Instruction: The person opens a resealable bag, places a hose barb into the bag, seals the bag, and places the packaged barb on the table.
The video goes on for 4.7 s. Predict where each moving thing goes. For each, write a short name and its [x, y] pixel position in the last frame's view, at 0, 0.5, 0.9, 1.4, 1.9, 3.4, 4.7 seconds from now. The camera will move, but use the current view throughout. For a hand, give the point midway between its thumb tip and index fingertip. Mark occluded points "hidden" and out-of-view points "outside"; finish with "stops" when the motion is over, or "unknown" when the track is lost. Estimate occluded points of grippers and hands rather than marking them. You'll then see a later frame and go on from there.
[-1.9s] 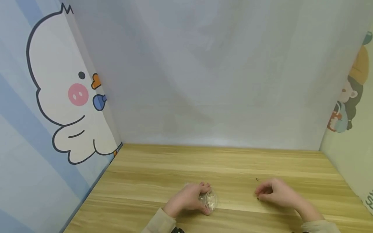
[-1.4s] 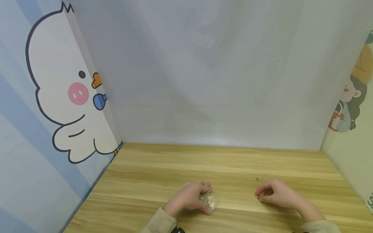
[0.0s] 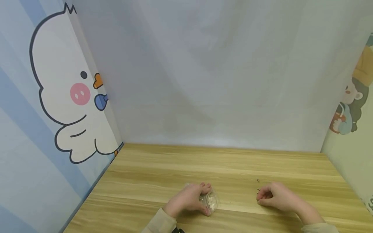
small dark metal hose barb: [258, 201] [256, 200] [253, 201] [229, 202] [213, 200] hidden hidden
right hand: [252, 197] [250, 196] [247, 196] [226, 198] [210, 196] [218, 194] [252, 189]

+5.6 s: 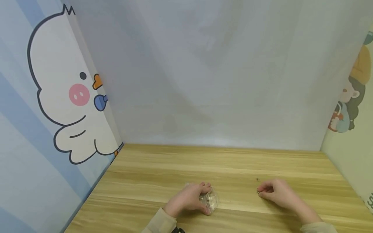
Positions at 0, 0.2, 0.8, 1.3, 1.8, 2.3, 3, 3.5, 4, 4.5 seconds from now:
small dark metal hose barb: [258, 192] [258, 193] [258, 193] [258, 192] [252, 195] [240, 197] [216, 197] [213, 197] stops
right hand: [251, 189] [252, 189] [252, 190] [251, 190] [245, 191] [235, 193] [213, 193] [210, 193] stops

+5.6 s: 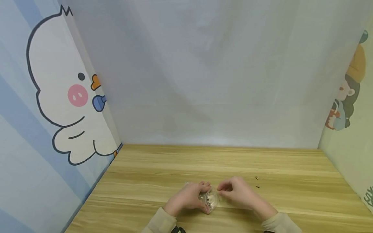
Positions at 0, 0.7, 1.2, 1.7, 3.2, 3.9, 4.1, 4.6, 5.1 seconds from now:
right hand: [214, 188] [220, 185] [233, 184] [246, 182] [250, 183] stops

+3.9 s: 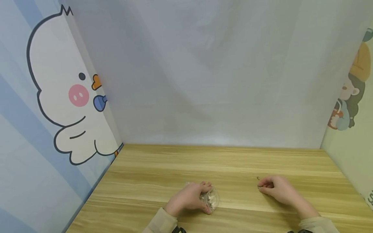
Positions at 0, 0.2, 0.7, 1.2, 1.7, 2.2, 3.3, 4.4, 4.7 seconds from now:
small dark metal hose barb: [259, 188] [259, 187] [259, 188] [258, 188] [252, 190] [241, 195] [214, 195] [213, 194] hidden
right hand: [252, 184] [252, 184] [252, 185] [252, 185] [245, 187] [235, 192] [210, 192] stops

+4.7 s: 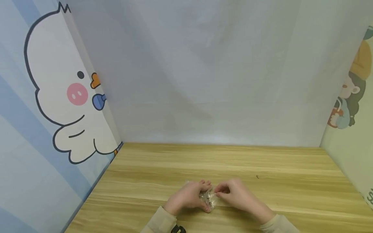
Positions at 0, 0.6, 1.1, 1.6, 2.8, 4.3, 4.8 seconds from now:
small dark metal hose barb: [257, 177] [257, 177] [257, 177] [257, 177] [256, 177] [250, 179] [226, 189]
right hand: [212, 190] [240, 170] [251, 173] [251, 174] [250, 175] [243, 176] [222, 185]

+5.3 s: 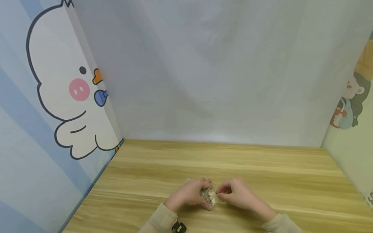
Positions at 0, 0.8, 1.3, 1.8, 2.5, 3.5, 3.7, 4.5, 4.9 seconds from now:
clear resealable plastic bag: [209, 196] [209, 197] [208, 196] [208, 196] [211, 197] [223, 180] [223, 180] [227, 183] [225, 182]
left hand: [209, 191] [210, 192] [209, 192] [209, 192] [209, 182] [213, 166] [213, 164] [215, 166] [216, 167]
right hand: [213, 190] [213, 194] [210, 204] [208, 202] [221, 193] [232, 167] [235, 167] [237, 168] [235, 172]

